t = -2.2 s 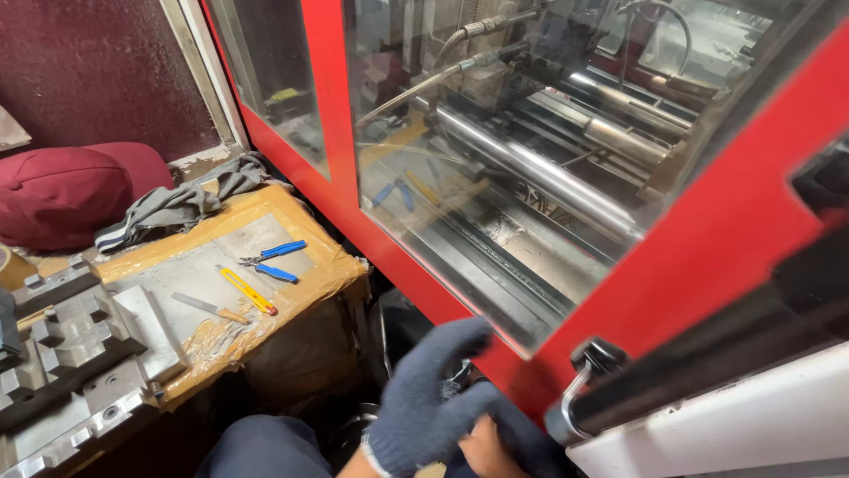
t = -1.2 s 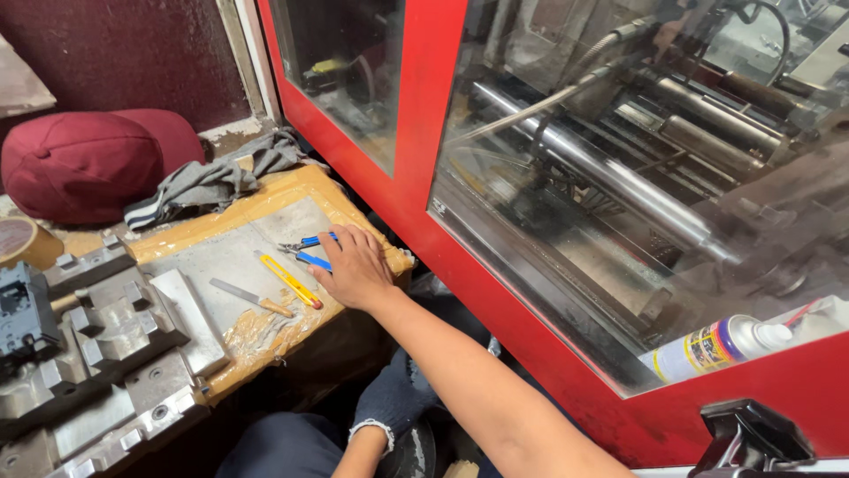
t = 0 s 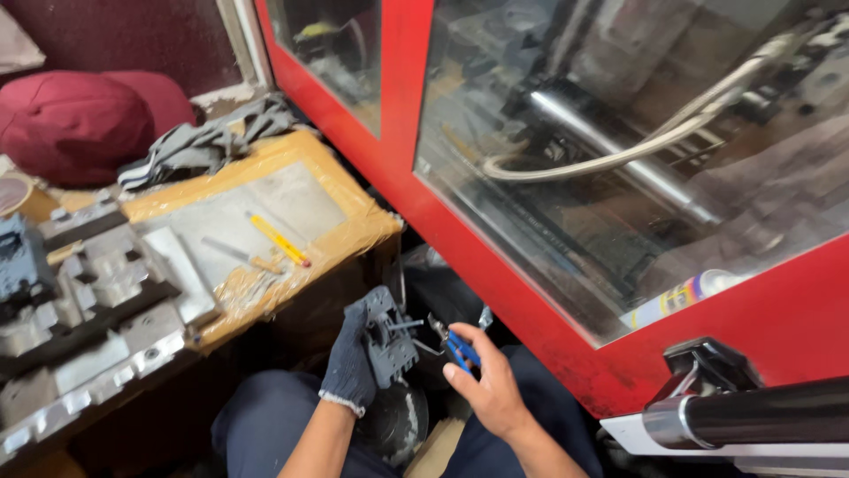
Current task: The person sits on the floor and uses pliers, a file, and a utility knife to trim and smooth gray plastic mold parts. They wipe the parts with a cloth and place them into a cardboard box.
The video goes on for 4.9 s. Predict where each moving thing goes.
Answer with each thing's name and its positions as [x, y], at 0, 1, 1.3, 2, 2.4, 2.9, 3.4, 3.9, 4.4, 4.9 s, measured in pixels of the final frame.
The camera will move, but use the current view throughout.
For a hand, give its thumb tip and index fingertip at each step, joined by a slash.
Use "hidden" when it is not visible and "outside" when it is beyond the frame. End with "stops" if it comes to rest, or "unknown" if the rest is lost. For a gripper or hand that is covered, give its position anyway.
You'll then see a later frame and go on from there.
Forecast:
blue-handled cutting pliers: [455, 344] [438, 367] [442, 372] [447, 378] [461, 341] [478, 333] [444, 368] [443, 376] [442, 365] [447, 330]
gray plastic molded housing: [387, 337] [404, 340] [416, 327] [419, 332] [404, 353] [464, 366] [397, 333] [419, 324] [408, 328] [385, 328]
left hand: [360, 303]/[387, 294] [387, 317]/[412, 295] [423, 348]/[421, 304] [436, 353]/[423, 305] [385, 318]/[405, 308] [445, 378]/[451, 355] [383, 323]/[402, 292] [427, 353]/[416, 298] [400, 327]/[402, 284] [376, 302]/[379, 291]
right hand: [449, 367]/[456, 327] [441, 387]/[451, 351] [442, 388]/[447, 355] [443, 391]/[446, 364] [464, 356]/[461, 338] [483, 327]/[475, 327] [438, 386]/[443, 356] [441, 391]/[442, 358] [446, 376]/[437, 355] [450, 329]/[448, 317]

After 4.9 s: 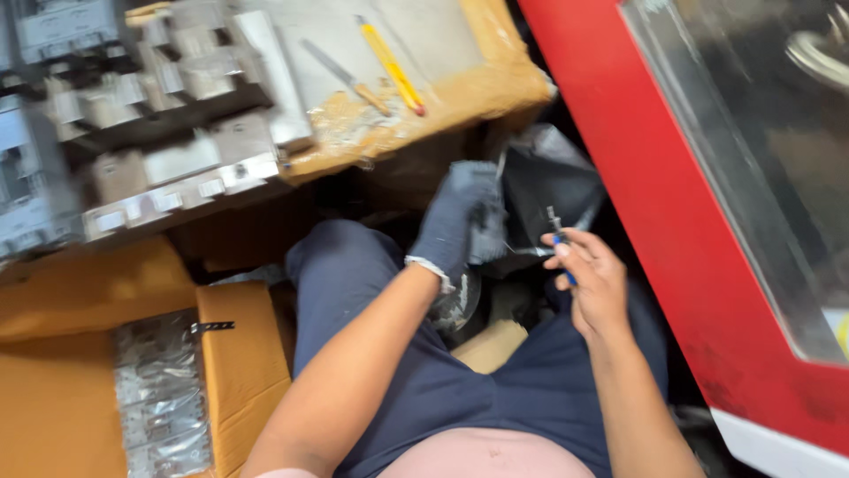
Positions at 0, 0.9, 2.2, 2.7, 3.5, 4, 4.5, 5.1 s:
blue-handled cutting pliers: [561, 247] [486, 35] stops
flat metal file with tan handle: [346, 77] [346, 77] [498, 199] [441, 159] [456, 187] [593, 187] [626, 183] [431, 154]
gray plastic molded housing: [486, 219] [503, 215] [424, 72] [422, 74] [426, 59] [555, 273] [495, 172] [414, 62]
left hand: [485, 187]/[490, 172] [508, 233]/[491, 202] [442, 96]/[439, 57] [443, 104]/[445, 62] [436, 94]/[441, 42] [569, 298]/[558, 217] [507, 206]/[505, 149] [430, 89]/[424, 32]
right hand: [559, 244]/[558, 227] [425, 60]/[423, 23] [510, 221]/[495, 234] [452, 168]/[441, 186] [467, 210]/[464, 228] [598, 206]/[585, 215] [631, 218]/[606, 227] [453, 173]/[445, 195]

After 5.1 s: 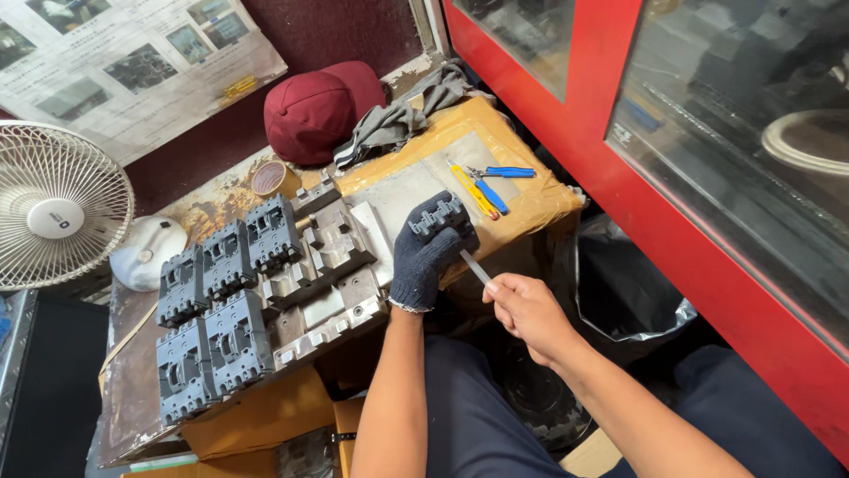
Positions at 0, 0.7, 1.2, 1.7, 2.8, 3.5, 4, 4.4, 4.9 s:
flat metal file with tan handle: [480, 272] [460, 250] [473, 257] [561, 321] [431, 218] stops
yellow utility knife: [475, 191] [475, 191] [475, 191] [475, 191] [437, 201] [659, 344] [613, 395] [585, 396] [579, 394]
gray plastic molded housing: [442, 219] [439, 222] [442, 214] [433, 230] [561, 334] [604, 387] [570, 351] [554, 342] [560, 345]
left hand: [455, 234]/[446, 199] [454, 231]/[445, 199] [452, 229]/[448, 204] [452, 240]/[430, 205] [561, 345]/[555, 323] [599, 336]/[623, 330] [543, 310]/[583, 322] [524, 307]/[559, 310] [534, 311]/[563, 311]
right hand: [492, 285]/[489, 303] [463, 255]/[458, 268] [471, 265]/[471, 280] [570, 334]/[564, 348] [448, 212]/[442, 193] [630, 356]/[632, 349] [592, 406]/[606, 389] [589, 398]/[590, 395] [579, 397]/[583, 397]

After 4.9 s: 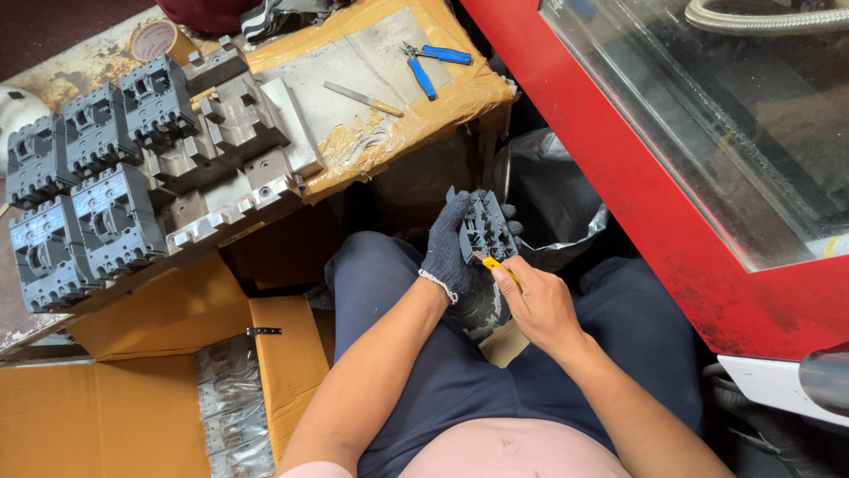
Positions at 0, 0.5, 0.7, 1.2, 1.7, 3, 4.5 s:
yellow utility knife: [497, 267] [458, 305] [490, 271] [481, 278] [484, 268] [525, 248] [495, 255]
gray plastic molded housing: [486, 228] [472, 217] [467, 209] [461, 208] [457, 204] [461, 204] [479, 215]
left hand: [463, 195]/[491, 196] [454, 192]/[474, 189] [446, 188]/[482, 182] [448, 197]/[475, 176] [440, 191]/[470, 177] [432, 187]/[479, 167] [455, 209]/[482, 165]
right hand: [497, 269]/[501, 272] [463, 305]/[470, 318] [486, 281]/[487, 283] [477, 287]/[479, 277] [487, 278]/[490, 266] [515, 254]/[506, 250] [497, 269]/[513, 276]

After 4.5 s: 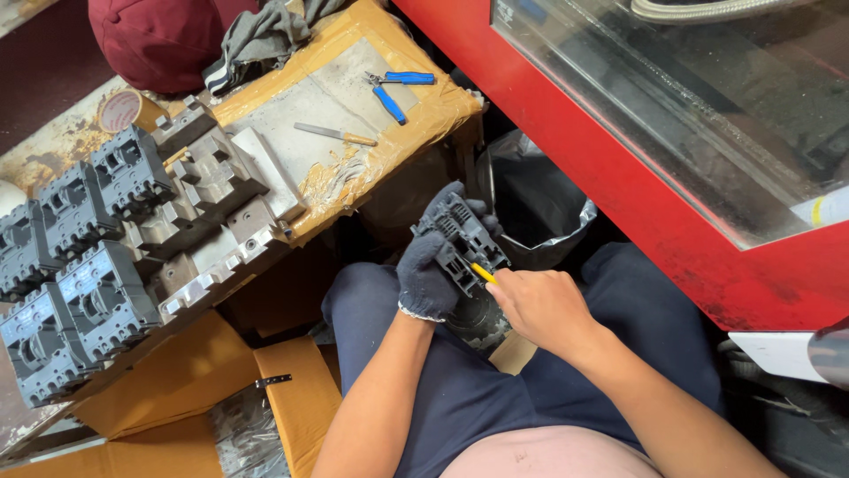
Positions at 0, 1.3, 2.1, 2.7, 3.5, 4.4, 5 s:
yellow utility knife: [486, 275] [481, 291] [505, 277] [499, 277] [494, 286] [519, 267] [489, 262]
left hand: [435, 239]/[457, 188] [426, 222]/[454, 194] [422, 221]/[443, 192] [427, 226]/[444, 194] [428, 224]/[444, 192] [420, 227]/[442, 183] [443, 242]/[465, 192]
right hand: [490, 288]/[508, 292] [489, 296]/[491, 297] [510, 287]/[501, 268] [506, 285]/[493, 265] [495, 290]/[491, 274] [525, 283]/[506, 256] [490, 275]/[507, 281]

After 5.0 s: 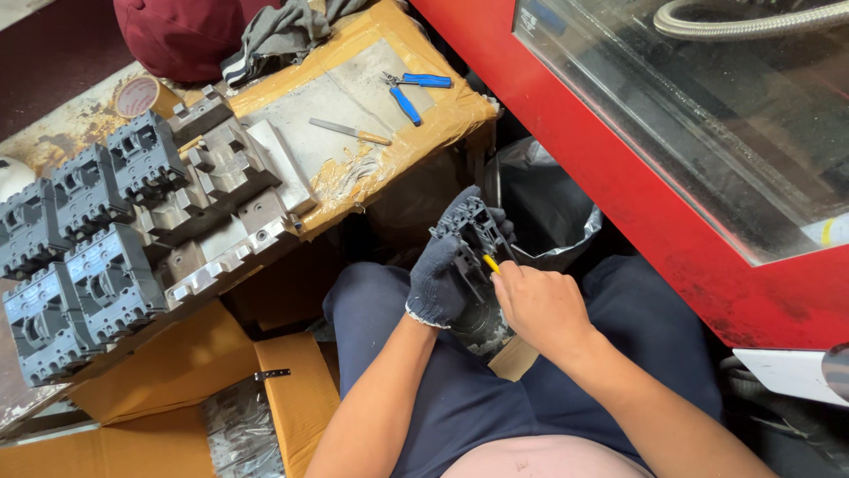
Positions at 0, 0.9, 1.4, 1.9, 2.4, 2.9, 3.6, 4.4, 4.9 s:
yellow utility knife: [494, 266] [524, 292] [580, 258] [529, 287] [521, 278] [528, 271] [515, 272] [533, 264] [522, 254]
gray plastic molded housing: [475, 242] [499, 258] [538, 282] [179, 210] [176, 210] [179, 245] stops
gray plastic molded housing: [146, 157] [146, 157] [146, 157] [146, 157] [146, 157] [146, 157] [154, 134] [453, 178] hidden
left hand: [451, 243]/[473, 195] [472, 221]/[508, 228] [547, 306]/[533, 225] [198, 194]/[105, 172] [195, 199]/[148, 202] [59, 166]/outside [169, 139]/[132, 147] [423, 225]/[441, 219] [503, 320]/[500, 313]
right hand: [494, 278]/[511, 285] [511, 309]/[518, 279] [552, 254]/[553, 255] [517, 279]/[505, 270] [515, 279]/[506, 274] [525, 275]/[517, 265] [513, 279]/[508, 262] [531, 269]/[527, 257] [517, 252]/[514, 239]

